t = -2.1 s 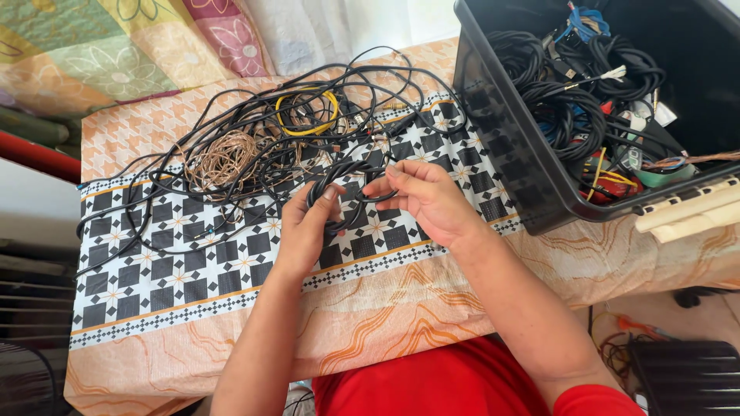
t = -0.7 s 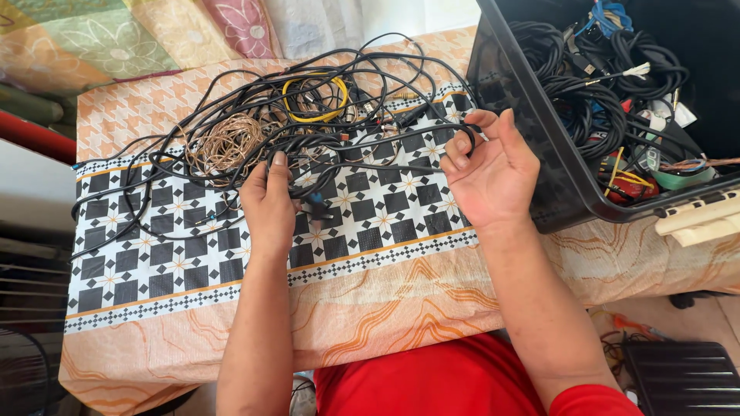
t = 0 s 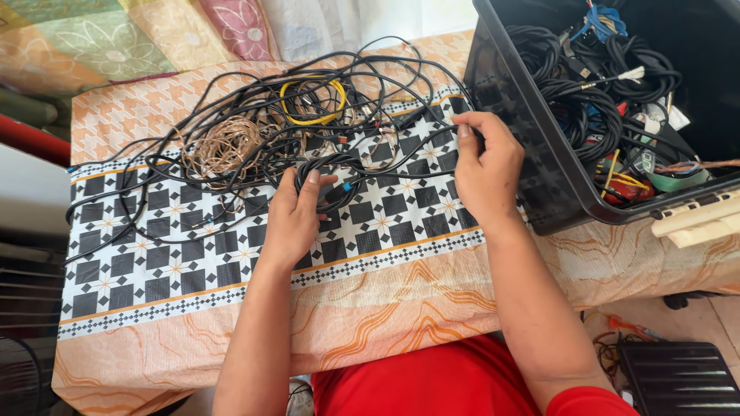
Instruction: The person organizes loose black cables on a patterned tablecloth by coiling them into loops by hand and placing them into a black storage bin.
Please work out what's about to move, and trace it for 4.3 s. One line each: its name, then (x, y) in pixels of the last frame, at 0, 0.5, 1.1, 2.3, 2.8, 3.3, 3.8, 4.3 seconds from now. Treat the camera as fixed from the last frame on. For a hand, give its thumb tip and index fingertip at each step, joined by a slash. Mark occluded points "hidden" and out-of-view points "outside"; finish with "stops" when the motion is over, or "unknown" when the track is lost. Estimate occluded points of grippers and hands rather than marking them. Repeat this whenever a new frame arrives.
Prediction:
black XLR cable with blue-ringed plugs: (331, 181) (351, 197) (349, 199) (316, 186) (258, 174) (272, 179) (336, 199) (367, 220)
left hand: (314, 171)/(320, 182) (357, 201)/(330, 194) (345, 186)/(333, 194) (264, 174)/(290, 190) (193, 174)/(232, 181) (214, 179)/(247, 186) (295, 190)/(313, 203) (359, 227)/(341, 219)
right hand: (464, 125)/(459, 119) (404, 175)/(393, 164) (359, 211)/(363, 197) (362, 231)/(370, 209) (432, 159)/(430, 138) (388, 202)/(410, 134) (381, 205)/(370, 156) (376, 189)/(363, 206)

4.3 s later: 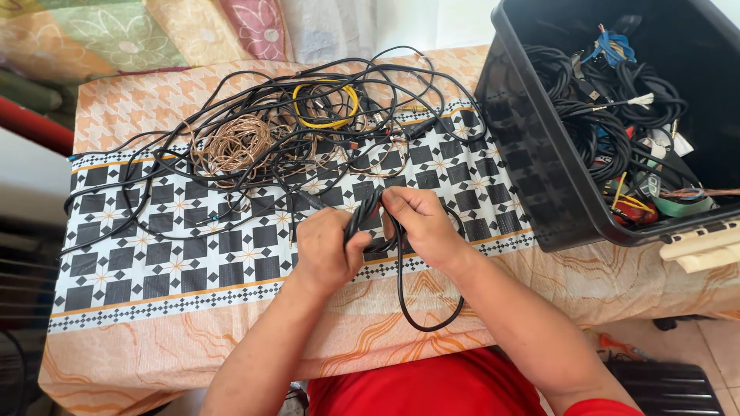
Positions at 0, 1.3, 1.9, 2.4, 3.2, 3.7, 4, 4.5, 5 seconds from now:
black XLR cable with blue-ringed plugs: (379, 225) (371, 190) (378, 208) (392, 230) (393, 239) (392, 237) (385, 233) (378, 223) (382, 222)
left hand: (373, 232)/(354, 222) (338, 195)/(356, 192) (382, 238)/(385, 194) (376, 224)/(382, 193) (379, 226)/(387, 201) (379, 223)/(376, 203) (373, 215)/(368, 201) (361, 211)/(356, 193) (363, 212)/(362, 193)
right hand: (389, 195)/(374, 211) (397, 200)/(395, 154) (408, 195)/(400, 177) (389, 225)/(382, 211) (412, 212)/(403, 204) (408, 207)/(399, 200) (409, 201)/(402, 196) (400, 208)/(386, 197) (403, 203)/(383, 192)

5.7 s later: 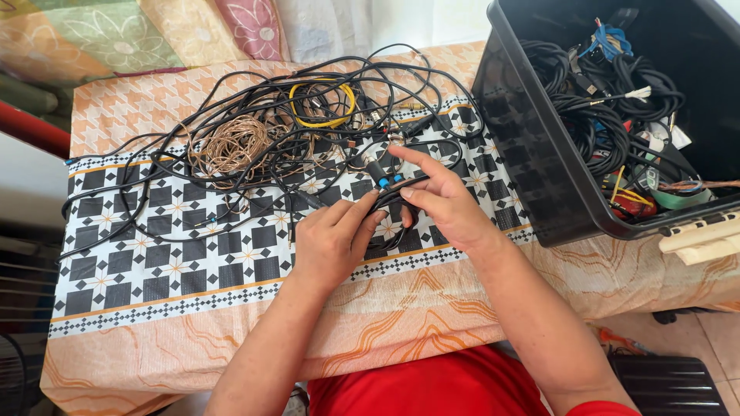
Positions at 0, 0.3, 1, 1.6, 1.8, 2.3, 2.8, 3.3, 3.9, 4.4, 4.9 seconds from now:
black XLR cable with blue-ringed plugs: (386, 215) (386, 216) (389, 222) (390, 225) (390, 226) (389, 228) (392, 227) (387, 221) (383, 227) stops
left hand: (380, 213)/(375, 192) (380, 212)/(374, 192) (382, 220)/(386, 200) (386, 215)/(383, 196) (385, 218)/(383, 199) (385, 221)/(382, 202) (387, 219)/(375, 188) (384, 214)/(370, 175) (380, 220)/(379, 201) (374, 211)/(376, 212) (366, 203)/(379, 206)
right hand: (403, 195)/(387, 159) (401, 196)/(388, 156) (400, 198)/(385, 155) (400, 200)/(386, 156) (402, 200)/(388, 155) (400, 201)/(387, 156) (400, 199)/(390, 153) (398, 198)/(391, 152) (394, 202)/(382, 172) (386, 205)/(376, 188) (394, 211)/(378, 184)

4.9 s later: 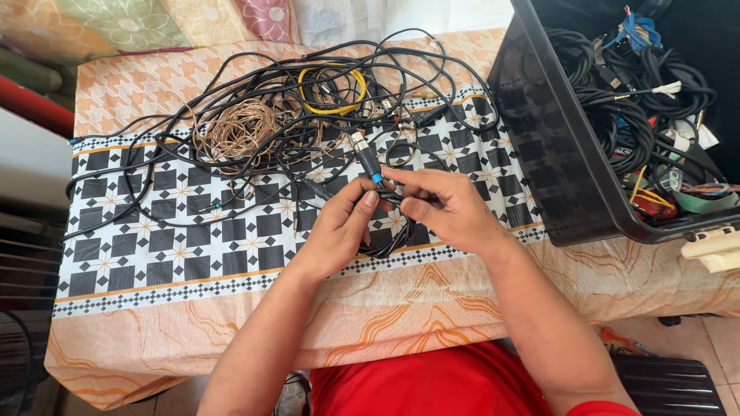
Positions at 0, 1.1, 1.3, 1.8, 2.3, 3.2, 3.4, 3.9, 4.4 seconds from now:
black XLR cable with blue-ringed plugs: (386, 220) (384, 213) (385, 214) (384, 214) (388, 216) (385, 220) (385, 219) (367, 219) (370, 221)
left hand: (374, 194)/(387, 197) (390, 207)/(387, 194) (387, 203)/(390, 198) (351, 182)/(383, 187) (374, 199)/(390, 197) (310, 175)/(393, 193) (317, 179)/(392, 190) (294, 172)/(362, 192) (357, 193)/(368, 196)
right hand: (403, 203)/(387, 175) (404, 205)/(399, 184) (405, 200)/(401, 181) (401, 192)/(397, 175) (415, 187)/(405, 173) (413, 182)/(407, 172) (413, 183)/(408, 171) (395, 198)/(392, 190) (400, 196)/(395, 189)

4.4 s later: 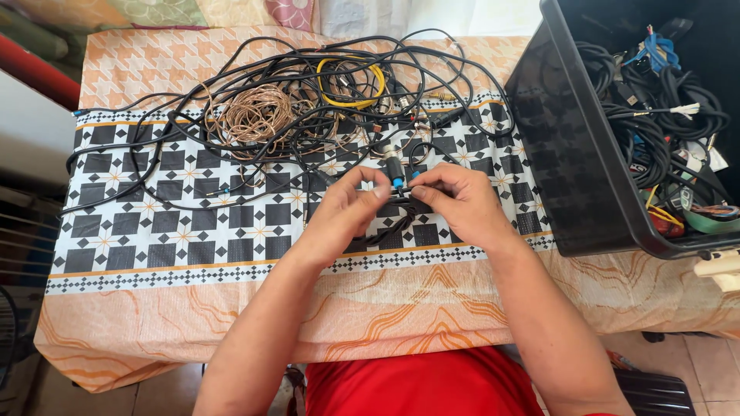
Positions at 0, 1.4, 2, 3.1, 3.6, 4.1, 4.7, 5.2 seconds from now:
black XLR cable with blue-ringed plugs: (386, 216) (388, 203) (375, 190) (400, 226) (408, 228) (390, 226) (396, 231) (397, 223)
left hand: (379, 187)/(386, 191) (391, 187)/(395, 172) (363, 169)/(366, 150) (408, 241)/(412, 221) (426, 250)/(430, 212) (394, 209)/(406, 205) (386, 240)/(417, 199) (392, 230)/(410, 178)
right hand: (416, 194)/(412, 187) (410, 194)/(409, 173) (399, 206)/(393, 181) (467, 149)/(470, 147) (447, 133)/(449, 130) (457, 133)/(469, 117) (475, 113)/(483, 111) (479, 110)/(487, 113)

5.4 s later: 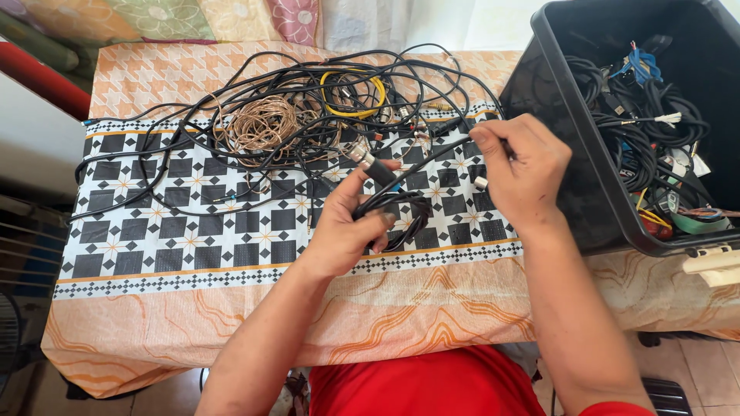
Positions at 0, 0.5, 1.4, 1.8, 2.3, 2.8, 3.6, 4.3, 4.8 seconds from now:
black XLR cable with blue-ringed plugs: (394, 217) (379, 211) (367, 192) (371, 187) (387, 193) (381, 194) (368, 190) (380, 194) (372, 197)
left hand: (390, 221)/(396, 166) (371, 200)/(362, 149) (365, 176)/(350, 158) (363, 174)/(348, 156) (390, 194)/(376, 167) (385, 189)/(372, 165) (359, 176)/(356, 157) (372, 182)/(373, 177) (366, 184)/(368, 166)
right hand: (474, 127)/(483, 127) (434, 167)/(435, 163) (388, 225)/(386, 221) (393, 214)/(393, 206) (391, 209)/(399, 203) (395, 206)/(400, 210) (498, 169)/(481, 186) (492, 153)/(486, 172) (485, 172)/(470, 169)

